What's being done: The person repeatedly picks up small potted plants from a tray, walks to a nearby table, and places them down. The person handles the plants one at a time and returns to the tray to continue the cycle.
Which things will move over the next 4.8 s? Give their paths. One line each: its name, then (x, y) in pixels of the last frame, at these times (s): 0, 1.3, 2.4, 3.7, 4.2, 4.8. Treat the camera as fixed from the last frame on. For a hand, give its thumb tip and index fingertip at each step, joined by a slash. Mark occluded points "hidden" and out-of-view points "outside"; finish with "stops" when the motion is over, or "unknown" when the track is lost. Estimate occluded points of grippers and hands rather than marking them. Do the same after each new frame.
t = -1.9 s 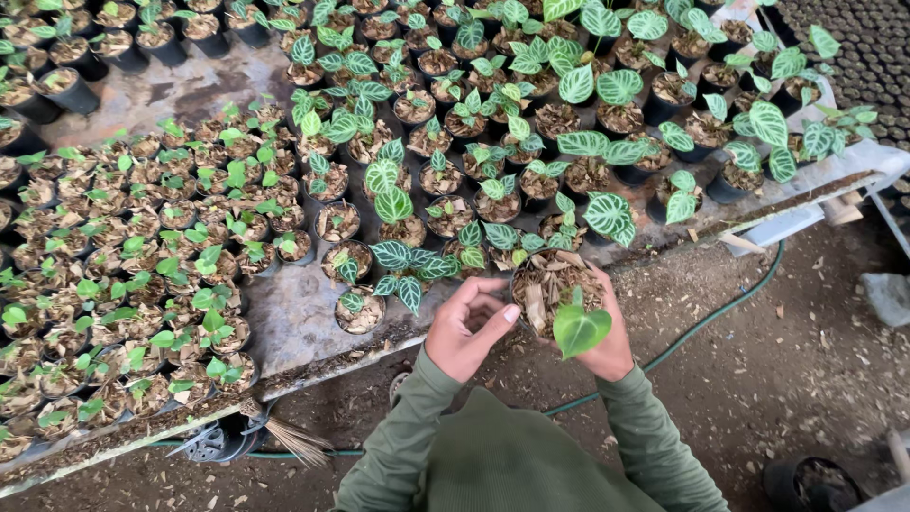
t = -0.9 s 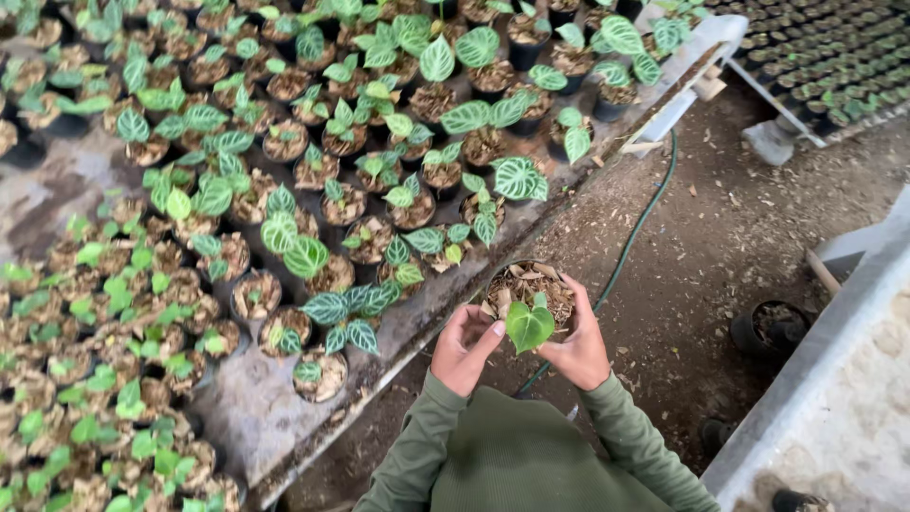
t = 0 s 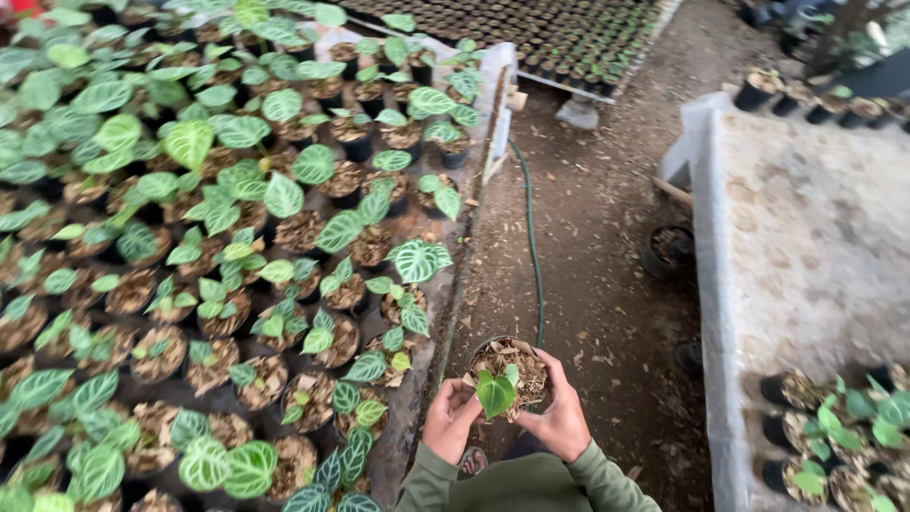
small black pot with a heart-shaped leaf seedling: (508, 375) (715, 339) (837, 361) (892, 371) (876, 387) (872, 386)
left hand: (478, 396)/(475, 389) (684, 339)/(680, 334) (812, 344)/(805, 341) (898, 361)/(895, 354) (876, 378)/(870, 370) (868, 379)/(856, 374)
right hand: (507, 410)/(532, 348) (774, 370)/(800, 339) outside outside outside outside

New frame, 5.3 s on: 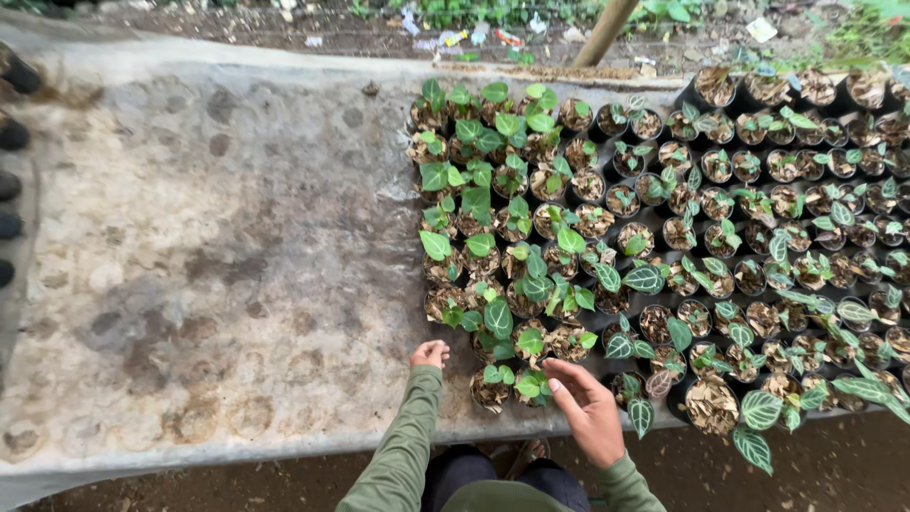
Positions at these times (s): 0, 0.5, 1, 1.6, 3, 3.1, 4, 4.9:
left hand: (442, 331)/(445, 334) (470, 364)/(474, 359) (508, 412)/(518, 408) (616, 474)/(620, 461) outside outside outside outside
right hand: (554, 385)/(549, 362) (563, 427)/(557, 401) (612, 445)/(596, 419) (715, 492)/(689, 467) outside outside outside outside

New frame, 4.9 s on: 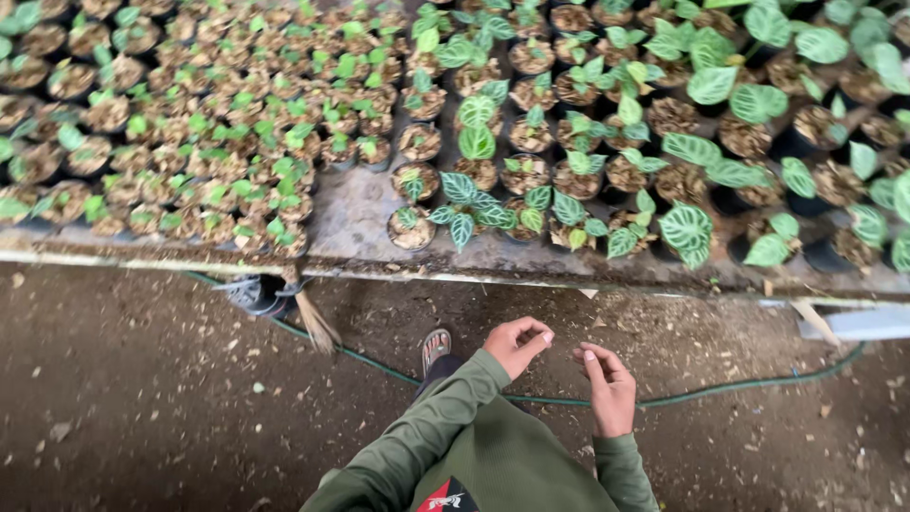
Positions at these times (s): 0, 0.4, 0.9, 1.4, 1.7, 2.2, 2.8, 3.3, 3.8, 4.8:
small black pot with a three-leaf seedling: (373, 152) (373, 152) (373, 152) (373, 152) (373, 152) (373, 152) (383, 168) (391, 174) (431, 165) (553, 140)
left hand: (547, 337)/(548, 336) (520, 321)/(522, 319) (465, 282)/(468, 281) (421, 249)/(424, 248) (405, 216)/(406, 217) (376, 165)/(359, 159) (382, 180)/(375, 180) (383, 193)/(382, 189) (411, 181)/(418, 176) (513, 179)/(514, 146)
right hand: (590, 354)/(584, 345) (559, 334)/(552, 324) (517, 299)/(512, 290) (490, 271)/(487, 262) (478, 259)/(476, 252) (458, 247)/(458, 241) (465, 249)/(466, 245) (449, 237)/(450, 230) (433, 216)/(471, 157) (518, 191)/(604, 133)

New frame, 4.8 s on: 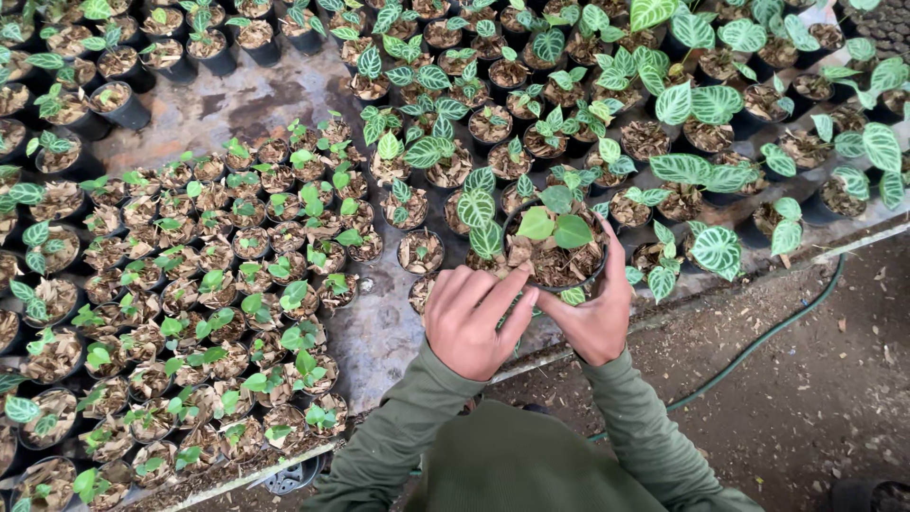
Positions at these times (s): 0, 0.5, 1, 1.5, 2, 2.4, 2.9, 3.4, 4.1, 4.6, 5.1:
small black pot with a three-leaf seedling: (556, 246) (565, 245) (581, 248) (582, 249) (585, 251) (555, 251) (524, 271) (578, 291) (604, 311) (612, 351) (682, 414)
left hand: (533, 293)/(525, 266) (553, 276)/(551, 262) (568, 279)/(561, 272) (562, 271)/(558, 268) (530, 303)/(529, 297) (414, 404)/(409, 402) (385, 454)/(372, 454) (506, 351)/(501, 328) (562, 319)/(562, 286) (574, 336)/(591, 314) (647, 387)/(675, 369)
right hand: (532, 290)/(592, 214) (542, 282)/(613, 213) (559, 290)/(635, 221) (559, 291)/(631, 220) (562, 293)/(631, 219) (538, 298)/(583, 220) (516, 321)/(541, 240) (562, 338)/(606, 259) (580, 355)/(646, 297) (629, 396)/(651, 360) (699, 461)/(724, 440)

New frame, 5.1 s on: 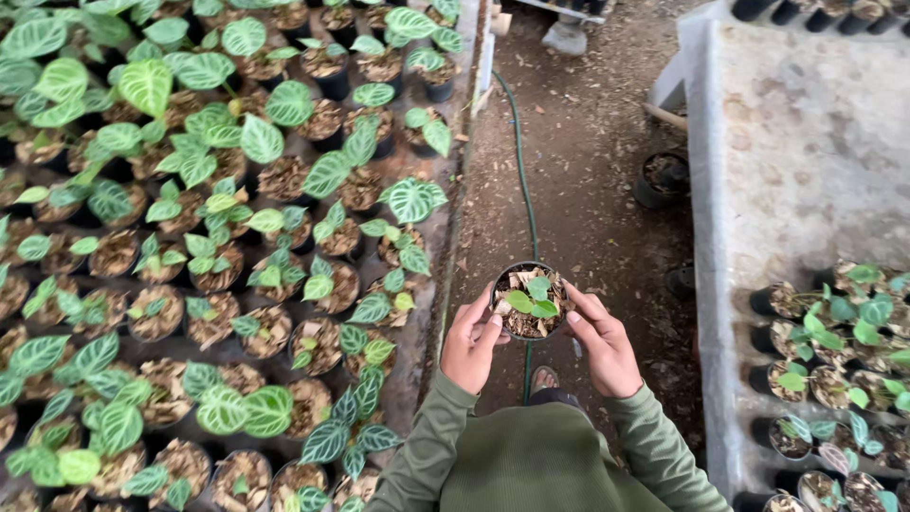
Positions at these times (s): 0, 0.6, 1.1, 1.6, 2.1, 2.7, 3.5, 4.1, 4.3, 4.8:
small black pot with a three-leaf seedling: (529, 300) (642, 255) (696, 249) (693, 231) (725, 242) (787, 269) (797, 271) (811, 277) (810, 283) (810, 291)
left hand: (497, 319)/(492, 284) (604, 272)/(597, 245) (654, 263)/(652, 238) (660, 228)/(668, 210) (694, 230)/(709, 218) (760, 251)/(772, 244) (783, 253)/(789, 248) (808, 260)/(814, 258) (807, 267)/(813, 265) (807, 275)/(819, 272)
right hand: (570, 318)/(562, 285) (689, 270)/(685, 240) (741, 253)/(746, 246) (750, 233)/(755, 229) (782, 249)/(789, 243) (886, 310)/(891, 310) outside outside outside outside

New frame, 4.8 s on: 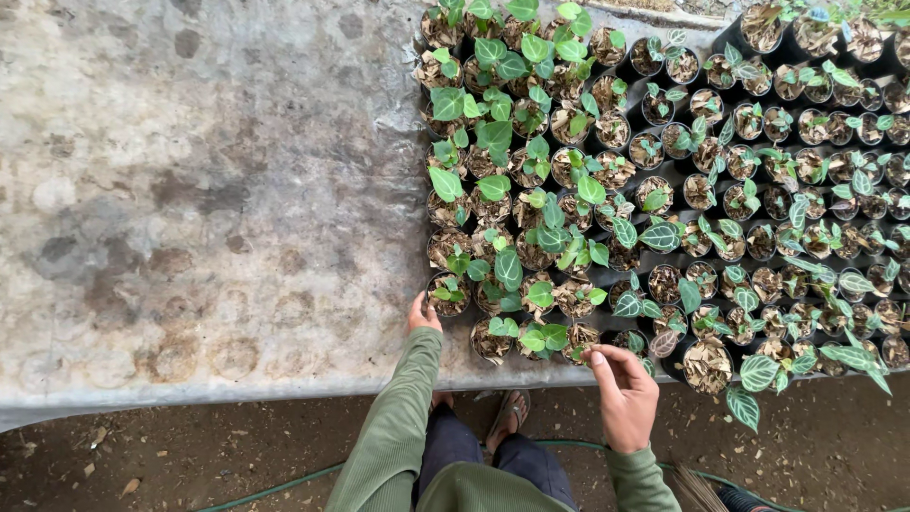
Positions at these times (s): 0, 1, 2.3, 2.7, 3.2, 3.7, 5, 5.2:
small black pot with a three-leaf seedling: (448, 294) (458, 319) (458, 319) (458, 319) (458, 319) (458, 319) (458, 319) hidden
left hand: (431, 302)/(423, 284) (505, 373)/(511, 342) outside outside outside outside outside outside
right hand: (598, 358)/(595, 349) (587, 400)/(579, 390) outside outside outside outside outside outside

